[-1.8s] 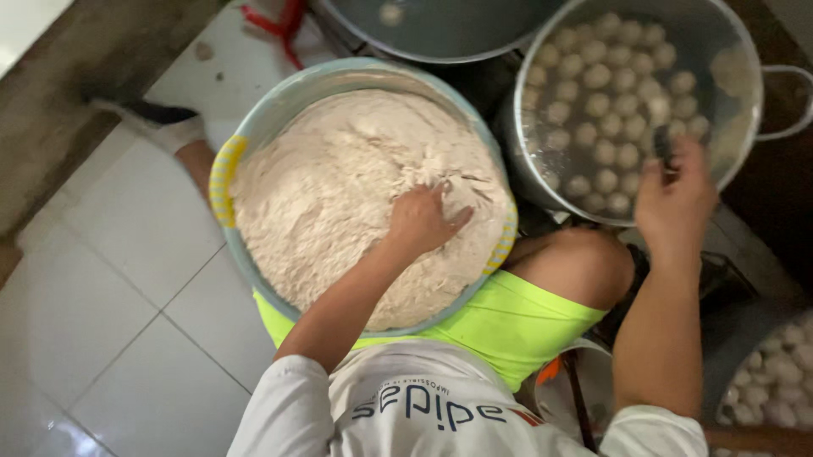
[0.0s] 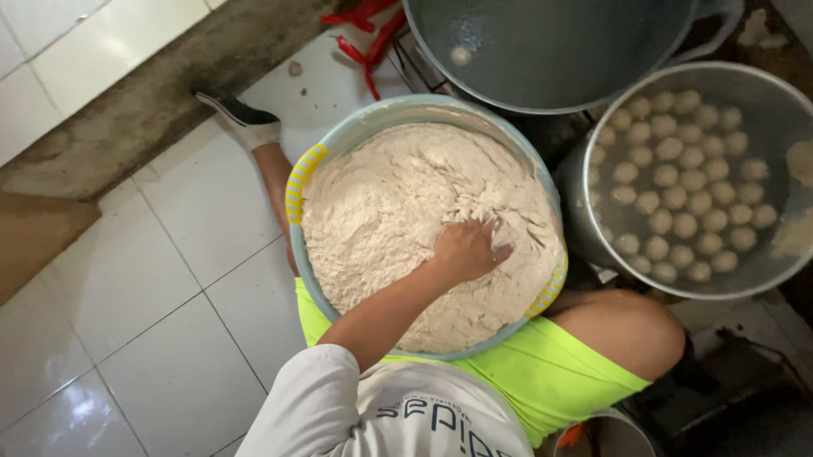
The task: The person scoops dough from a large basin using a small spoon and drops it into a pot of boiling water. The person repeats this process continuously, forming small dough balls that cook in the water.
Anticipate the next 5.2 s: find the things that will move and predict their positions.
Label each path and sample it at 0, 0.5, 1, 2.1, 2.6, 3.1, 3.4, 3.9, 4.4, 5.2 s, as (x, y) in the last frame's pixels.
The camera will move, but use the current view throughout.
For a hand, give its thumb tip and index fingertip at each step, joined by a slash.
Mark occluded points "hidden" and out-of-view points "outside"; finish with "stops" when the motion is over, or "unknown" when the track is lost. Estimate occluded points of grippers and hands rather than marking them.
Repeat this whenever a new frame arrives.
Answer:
small spoon with black handle: hidden hidden outside (678, 237) (636, 238) (600, 238) (581, 239) (556, 252) (629, 215) (561, 256)
left hand: (514, 247)/(494, 219) (511, 248)/(490, 228) (493, 232)/(472, 231) (543, 242)/(535, 236) (495, 223)/(485, 219) (530, 198)/(512, 199) (546, 230)/(531, 225) (538, 253)/(533, 221) (551, 236)/(534, 230) (541, 248)/(534, 218)
right hand: outside outside outside (674, 269)/(704, 237) outside (802, 279)/outside (598, 276)/(600, 254) (576, 279)/(567, 258) (641, 243)/(650, 225) (578, 284)/(568, 257)

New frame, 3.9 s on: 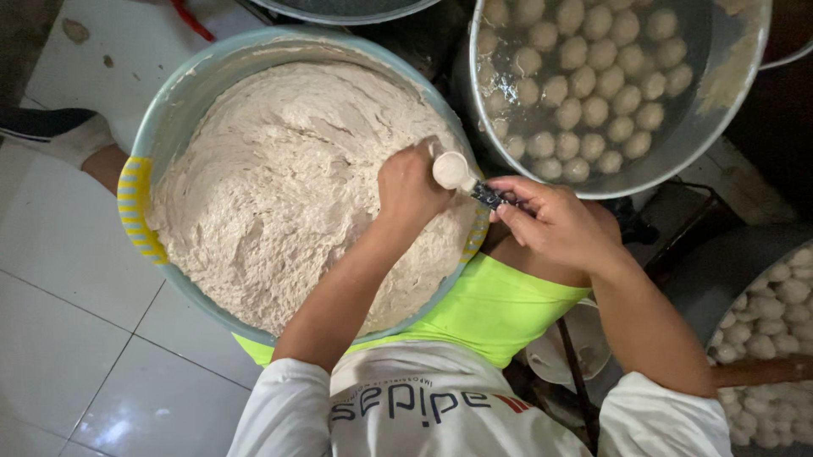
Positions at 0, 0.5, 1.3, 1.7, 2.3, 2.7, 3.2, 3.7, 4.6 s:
small spoon with black handle: (473, 185) (542, 112) (479, 189) (532, 136) (506, 165) (482, 192) (557, 124) (487, 193) (556, 106)
small dough ball: hidden hidden (457, 168) (514, 114) hidden hidden hidden hidden hidden
left hand: (456, 188)/(439, 153) (463, 166)/(444, 164) (457, 183)/(440, 150) (454, 181)/(429, 162) (470, 167)/(449, 169) (465, 182)/(453, 164) (461, 173)/(439, 167) (466, 180)/(456, 169) (467, 173)/(438, 172)
right hand: (502, 211)/(487, 187) (561, 142)/(567, 117) (504, 217)/(487, 185) (550, 172)/(539, 138) (526, 203)/(523, 171) (503, 220)/(488, 196) (571, 153)/(576, 121) (507, 219)/(499, 186) (567, 137)/(579, 108)

